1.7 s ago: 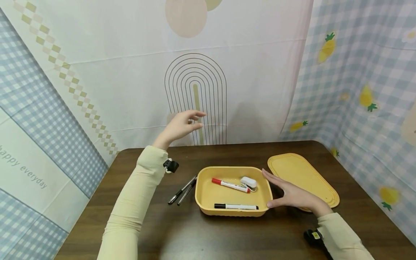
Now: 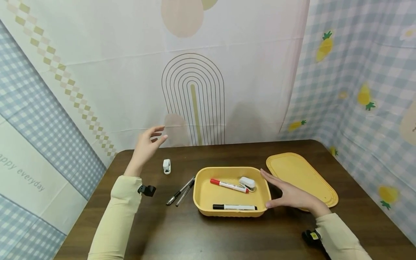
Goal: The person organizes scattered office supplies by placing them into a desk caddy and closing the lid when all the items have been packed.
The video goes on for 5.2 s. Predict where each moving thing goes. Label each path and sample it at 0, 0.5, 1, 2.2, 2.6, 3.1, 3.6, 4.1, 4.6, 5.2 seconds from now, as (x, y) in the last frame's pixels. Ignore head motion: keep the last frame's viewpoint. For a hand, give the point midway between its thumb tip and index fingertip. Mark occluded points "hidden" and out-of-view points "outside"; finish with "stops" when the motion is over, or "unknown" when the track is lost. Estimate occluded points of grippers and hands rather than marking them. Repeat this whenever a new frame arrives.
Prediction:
left hand: (168, 131) (168, 141) (172, 150) (171, 156) (171, 158) (170, 158) (170, 161) (169, 163) (169, 162) (168, 158)

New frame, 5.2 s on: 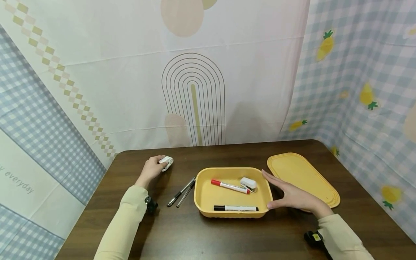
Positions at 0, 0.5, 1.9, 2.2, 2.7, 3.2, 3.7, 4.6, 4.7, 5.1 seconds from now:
small white stapler: (166, 163) (165, 152) (167, 135) (175, 132) (185, 128) (198, 130) (213, 133) (239, 153) (240, 156) (247, 165)
left hand: (168, 159) (167, 149) (169, 131) (177, 129) (189, 125) (203, 125) (218, 130) (243, 149) (245, 152) (252, 162)

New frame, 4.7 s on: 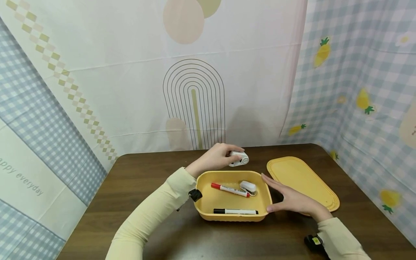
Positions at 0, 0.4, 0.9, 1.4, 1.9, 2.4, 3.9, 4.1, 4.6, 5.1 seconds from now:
small white stapler: (239, 159) (246, 167) (249, 178) (252, 185) (254, 190) (252, 194) (254, 197) (254, 197) stops
left hand: (244, 155) (251, 165) (255, 177) (258, 184) (260, 190) (259, 195) (258, 196) (257, 196) (255, 198) (256, 192)

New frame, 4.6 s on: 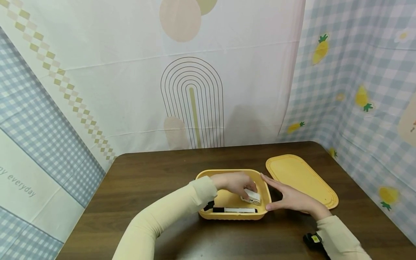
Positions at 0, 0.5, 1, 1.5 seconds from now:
left hand: (255, 197) (255, 191) (255, 176) (240, 163)

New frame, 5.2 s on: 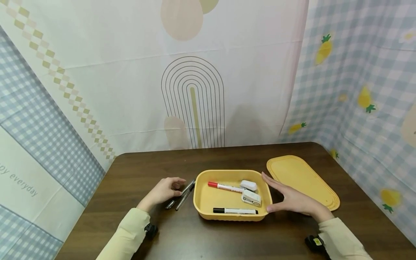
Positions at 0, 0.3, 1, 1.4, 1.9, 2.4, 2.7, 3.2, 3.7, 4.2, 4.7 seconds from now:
clear pen with black cap: (181, 194) (180, 193) (176, 191) (174, 189) (173, 189) (174, 189) (174, 188) (171, 180) (166, 160) (158, 144) (166, 137)
left hand: (186, 187) (185, 188) (179, 186) (176, 185) (177, 188) (177, 189) (177, 186) (175, 176) (169, 158) (162, 142) (170, 135)

